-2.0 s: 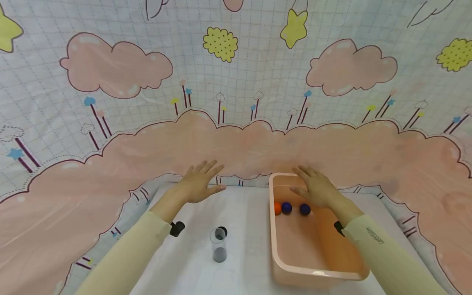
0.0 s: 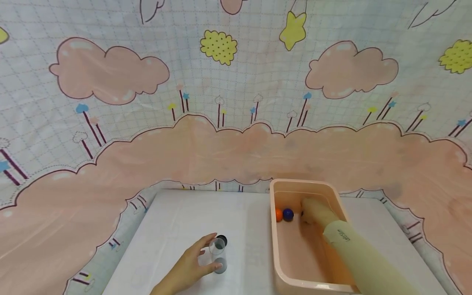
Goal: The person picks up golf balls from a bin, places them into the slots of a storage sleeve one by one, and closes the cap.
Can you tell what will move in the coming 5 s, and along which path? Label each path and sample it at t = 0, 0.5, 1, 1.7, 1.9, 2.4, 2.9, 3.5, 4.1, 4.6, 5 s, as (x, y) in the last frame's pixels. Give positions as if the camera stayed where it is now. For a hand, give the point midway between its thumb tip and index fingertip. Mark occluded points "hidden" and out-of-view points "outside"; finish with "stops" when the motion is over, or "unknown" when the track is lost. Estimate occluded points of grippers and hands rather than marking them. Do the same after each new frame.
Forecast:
clear plastic storage sleeve: (218, 256) (220, 254) (220, 253) (224, 239) (225, 236) (234, 233) (241, 232) (247, 232) (247, 232) (245, 229) (247, 227)
blue golf ball: hidden hidden hidden (297, 202) (293, 201) (279, 205) (265, 208) (262, 214) (260, 214) (258, 213) (241, 231)
left hand: (216, 248) (219, 250) (220, 251) (224, 235) (227, 234) (235, 230) (243, 228) (248, 226) stops

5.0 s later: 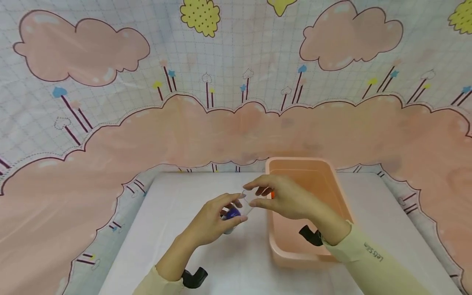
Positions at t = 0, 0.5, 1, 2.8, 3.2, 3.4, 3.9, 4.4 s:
clear plastic storage sleeve: (240, 211) (239, 213) (240, 210) (234, 214) (234, 213) (233, 213) stops
blue golf ball: (233, 216) (228, 220) (229, 217) (223, 221) (224, 220) (223, 220) stops
left hand: (242, 207) (241, 210) (241, 209) (236, 210) (236, 209) (235, 208) (233, 210) (232, 210)
right hand: (242, 196) (242, 199) (245, 195) (281, 184) unknown

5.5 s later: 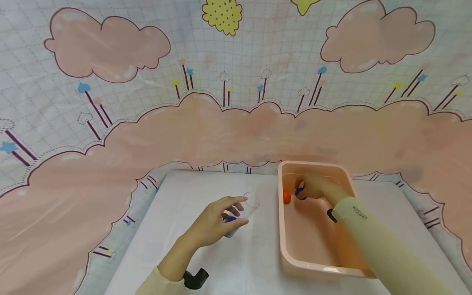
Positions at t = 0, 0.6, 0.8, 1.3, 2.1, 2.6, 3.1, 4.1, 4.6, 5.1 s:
blue golf ball: (300, 193) (294, 180) (285, 184) (265, 192) (260, 197) (259, 200) (244, 218) (243, 215) stops
right hand: (290, 195) (285, 183) (277, 187) (259, 194) (252, 198) (250, 201) (250, 202) (268, 185) (280, 177) (285, 183)

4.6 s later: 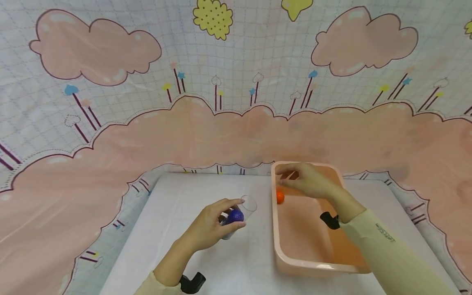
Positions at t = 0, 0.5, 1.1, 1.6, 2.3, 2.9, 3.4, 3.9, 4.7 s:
orange golf ball: (280, 197) (280, 197) (280, 197) (278, 198) (279, 199) (280, 197) (285, 195) (282, 199) (253, 211)
right hand: (273, 179) (278, 185) (275, 194) (271, 200) (272, 203) (275, 200) (277, 195) (274, 197) (246, 207)

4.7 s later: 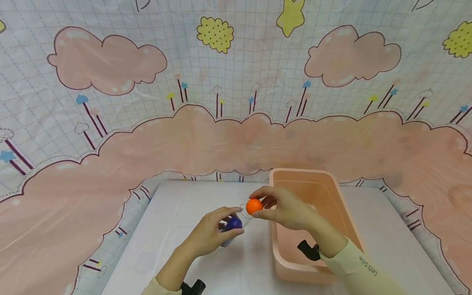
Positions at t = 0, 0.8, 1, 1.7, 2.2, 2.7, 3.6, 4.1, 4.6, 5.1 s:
clear plastic storage sleeve: (237, 224) (232, 226) (229, 226) (214, 228) (206, 234) (206, 237) (209, 238) stops
blue golf ball: (227, 230) (225, 232) (222, 232) (210, 237) (204, 245) (204, 250) (207, 248) (207, 251) stops
blue golf ball: (235, 225) (231, 226) (228, 226) (212, 229) (205, 235) (205, 239) (208, 239) stops
orange golf ball: (254, 206) (239, 218) (235, 218) (216, 219) (208, 225) (206, 228) (210, 229) stops
black round cap: hidden hidden hidden (224, 228) (224, 228) (224, 228) (223, 228) (223, 230) (224, 225) (230, 215)
left hand: (238, 219) (236, 223) (232, 223) (216, 224) (206, 229) (206, 232) (209, 233) (208, 234) stops
right hand: (246, 208) (238, 214) (235, 218) (226, 226) (221, 234) (219, 232) (215, 228) (215, 231) (215, 222) (220, 215)

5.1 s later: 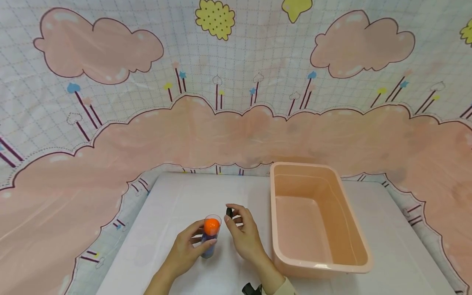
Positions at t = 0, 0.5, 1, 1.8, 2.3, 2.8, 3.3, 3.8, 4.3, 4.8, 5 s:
blue golf ball: (208, 248) (210, 249) (210, 248) (208, 247) (205, 243) (205, 242) (205, 239) stops
black round cap: (229, 212) (225, 215) (220, 218) (219, 220) (218, 218) (220, 217) (221, 213) stops
left hand: (211, 231) (213, 232) (215, 232) (214, 231) (213, 229) (214, 229) (214, 226) (215, 224) stops
right hand: (220, 211) (221, 217) (214, 219) (210, 222) (210, 221) (212, 220) (212, 216) (213, 214) stops

